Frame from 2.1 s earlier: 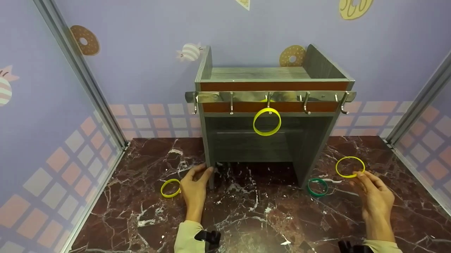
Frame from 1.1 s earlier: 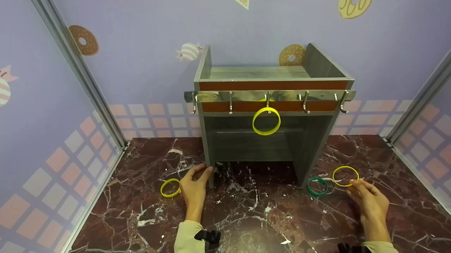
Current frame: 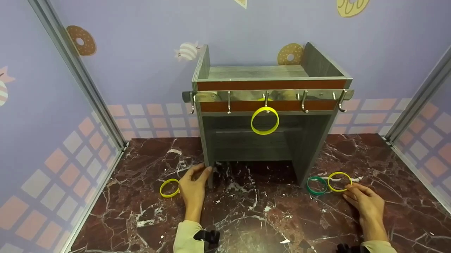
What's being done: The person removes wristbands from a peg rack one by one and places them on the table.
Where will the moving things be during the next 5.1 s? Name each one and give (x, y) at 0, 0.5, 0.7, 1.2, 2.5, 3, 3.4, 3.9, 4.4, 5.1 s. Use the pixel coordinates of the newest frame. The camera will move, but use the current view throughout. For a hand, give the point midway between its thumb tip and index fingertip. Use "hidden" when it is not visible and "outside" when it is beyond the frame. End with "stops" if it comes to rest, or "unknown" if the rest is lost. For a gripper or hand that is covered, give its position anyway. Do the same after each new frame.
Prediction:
right hand: (345, 182) (342, 184) (343, 185) (344, 187) (331, 165) (298, 159) (282, 148) (271, 137) (268, 132) (266, 128)

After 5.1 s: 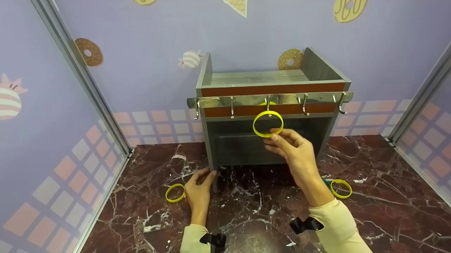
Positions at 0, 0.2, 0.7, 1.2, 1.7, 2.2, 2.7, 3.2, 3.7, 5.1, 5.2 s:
yellow wristband: (268, 124) (267, 123) (271, 122) (279, 134) (297, 146) (313, 149) (341, 148) (351, 156) (364, 163) (363, 184) (362, 185)
right hand: (269, 132) (270, 130) (274, 129) (282, 141) (299, 152) (314, 156) (340, 155) (354, 159) (366, 166) (367, 187) (366, 188)

